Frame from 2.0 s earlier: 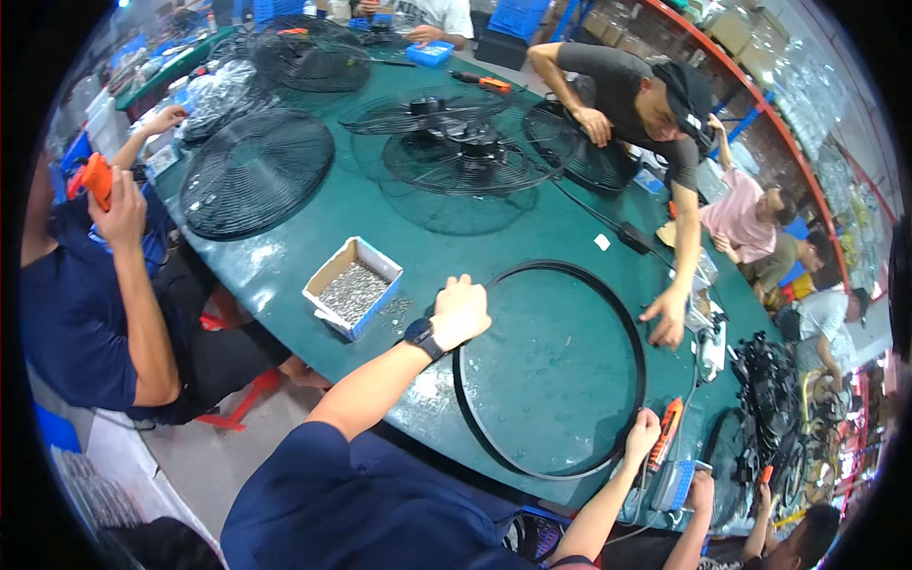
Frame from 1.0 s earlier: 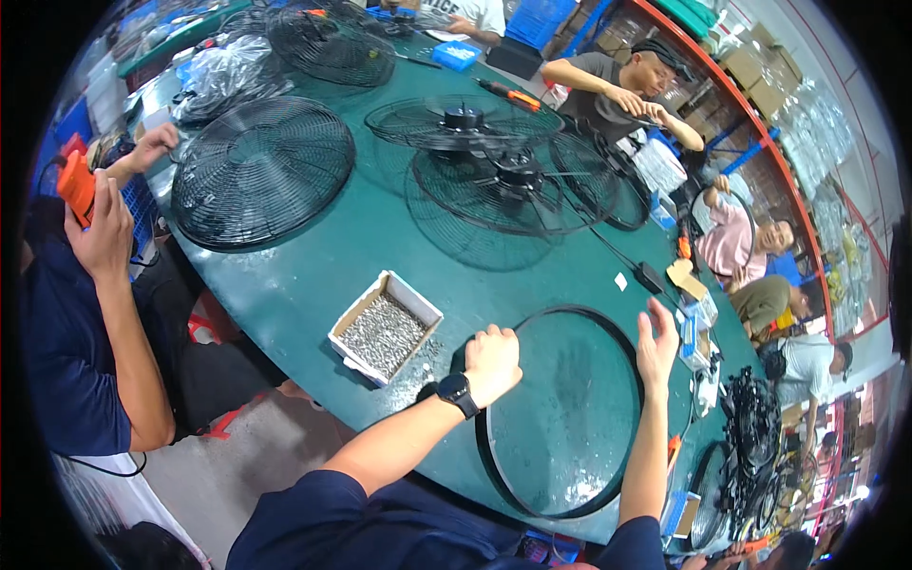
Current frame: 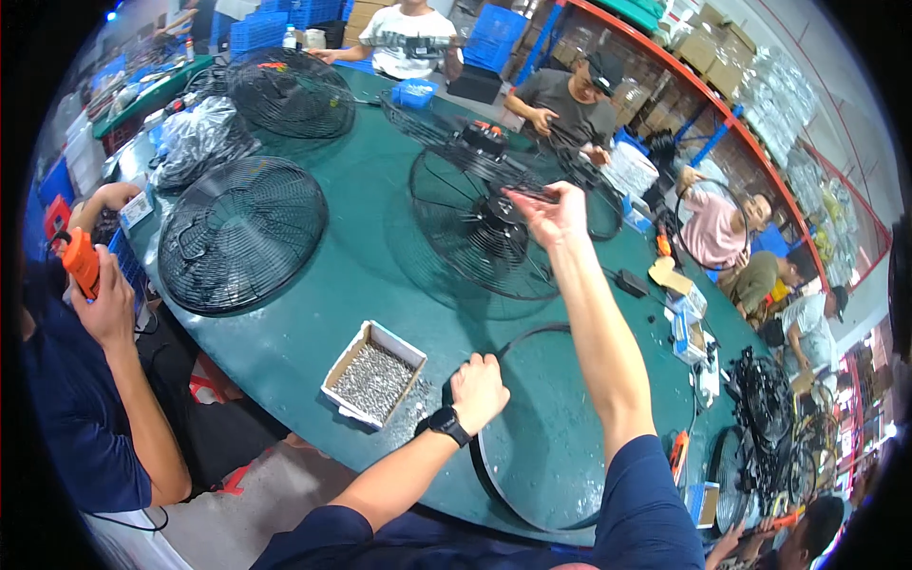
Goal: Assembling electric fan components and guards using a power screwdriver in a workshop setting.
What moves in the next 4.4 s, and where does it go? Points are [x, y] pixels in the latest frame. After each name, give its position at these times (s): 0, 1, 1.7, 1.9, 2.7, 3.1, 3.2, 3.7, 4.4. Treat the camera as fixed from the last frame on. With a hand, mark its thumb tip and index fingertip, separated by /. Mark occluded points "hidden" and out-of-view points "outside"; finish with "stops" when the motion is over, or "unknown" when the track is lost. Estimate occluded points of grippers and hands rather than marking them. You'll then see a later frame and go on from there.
wire fan guard with motor: [477, 148] [679, 421] [698, 330] [702, 331] [725, 358] stops
wire fan guard with motor: hidden [639, 259] [639, 259] [639, 259] [663, 281] [723, 430] [728, 446] [761, 481] [676, 445]
left hand: [490, 383]/[486, 371] [491, 371]/[475, 355] [487, 370]/[473, 356] [491, 372]/[480, 362] [486, 370]/[479, 363] [488, 376]/[481, 371] [489, 380]/[483, 373] [604, 566]/[659, 485] [576, 521]/[606, 472]
right hand: [548, 186]/[529, 187] [757, 453]/[739, 447] [717, 364]/[707, 359] [721, 361]/[711, 361] [679, 282]/[668, 280] [793, 394]/[775, 399] [799, 419]/[782, 427] [795, 432]/[769, 431] [645, 456]/[706, 413]

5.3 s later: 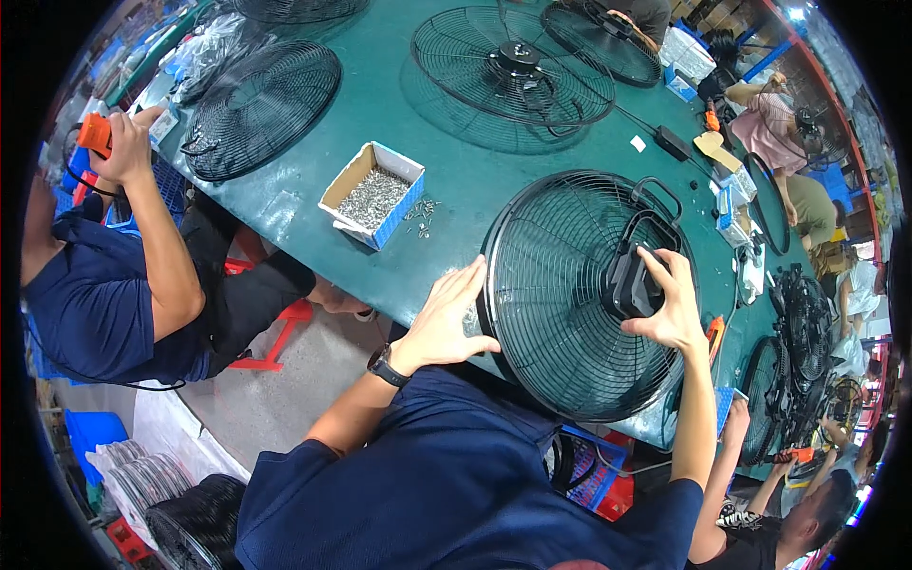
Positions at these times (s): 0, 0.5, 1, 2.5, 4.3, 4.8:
orange power screwdriver: [714, 339] [714, 339] [714, 339] [714, 339] [755, 376] [747, 384]
left hand: [495, 346]/[483, 263] [490, 347]/[483, 269] [483, 342]/[481, 261] [488, 335]/[490, 260] [486, 325]/[478, 256] [484, 322]/[480, 259]
right hand: [633, 328]/[643, 253] [625, 317]/[640, 244] [692, 340]/[699, 325] [690, 327]/[694, 307] [691, 342]/[705, 342] [699, 362]/[723, 368]

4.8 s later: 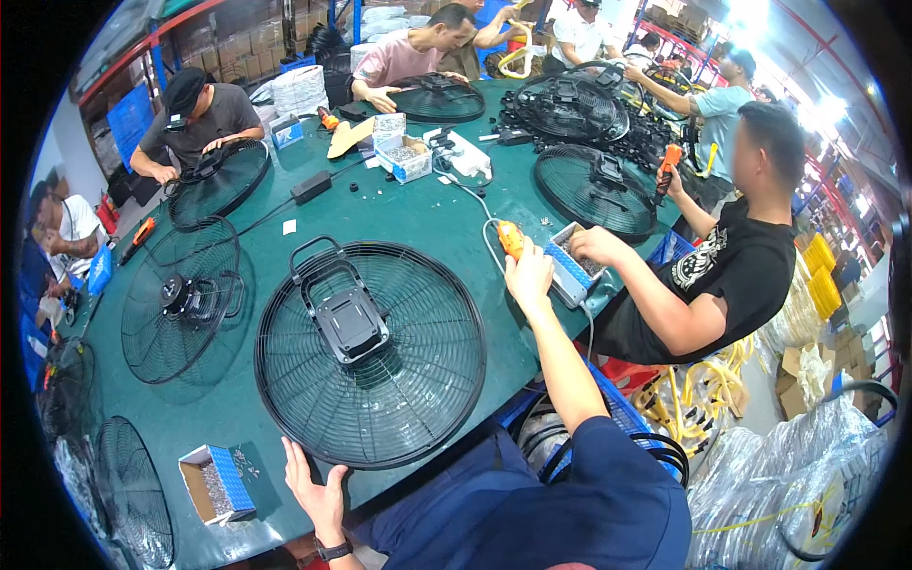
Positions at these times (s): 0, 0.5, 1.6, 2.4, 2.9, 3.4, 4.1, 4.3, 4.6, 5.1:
orange power screwdriver: [517, 251] [501, 254] [420, 386] [474, 346] [589, 336] [563, 323] [546, 302] [544, 294] [546, 300] [538, 294]
left hand: [344, 468]/[291, 444] [336, 467]/[294, 441] [463, 442]/[441, 413] [475, 424]/[435, 393] [441, 466]/[417, 427] [294, 490]/[271, 474] [230, 481]/[215, 467] [229, 479]/[222, 474] [208, 472]/[211, 470] [207, 474]/[210, 476]
right hand: [507, 264]/[527, 240] [509, 269]/[518, 242] [597, 355]/[591, 337] [496, 420]/[547, 351] [567, 348]/[562, 295] [546, 311]/[560, 290] [533, 289]/[540, 270] [528, 287]/[537, 268] [515, 279]/[519, 265] [513, 286]/[520, 273]

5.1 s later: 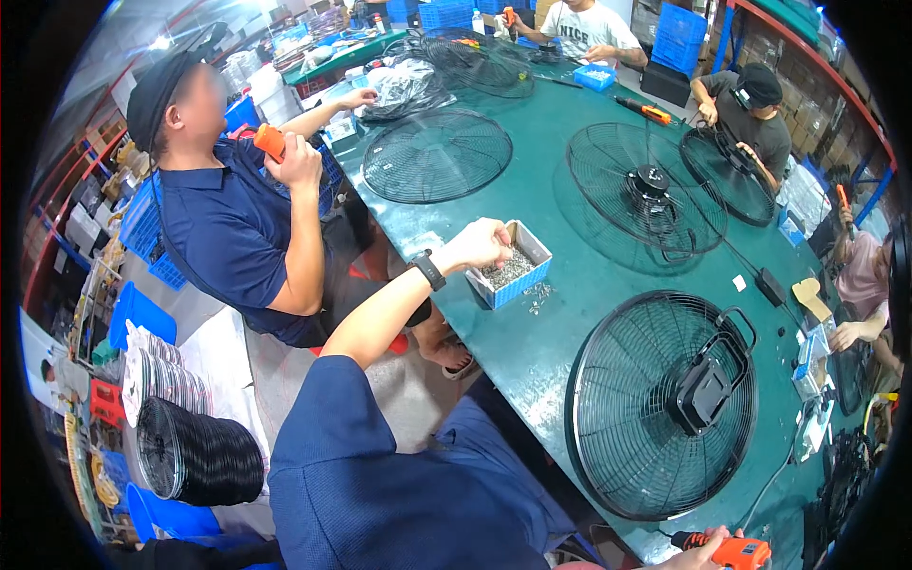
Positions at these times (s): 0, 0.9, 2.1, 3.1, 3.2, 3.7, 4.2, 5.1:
orange power screwdriver: [727, 550] [723, 557] [700, 556] outside outside outside outside [650, 531]
small bunch of silver screws: [502, 259] [507, 259] [515, 265] [571, 498] [569, 498] [570, 506] [571, 513] [562, 475]
left hand: [508, 251]/[504, 253] [512, 255]/[501, 257] [515, 252]/[513, 264] [582, 485]/[583, 503] [582, 486]/[584, 503] [579, 498]/[584, 510] [587, 500]/[585, 515] [575, 483]/[580, 489]
right hand: [727, 524]/[735, 526] [732, 526]/[744, 529] [749, 509]/[766, 498] outside outside/[691, 568] outside [596, 558]/[656, 552] [611, 527]/[661, 508]

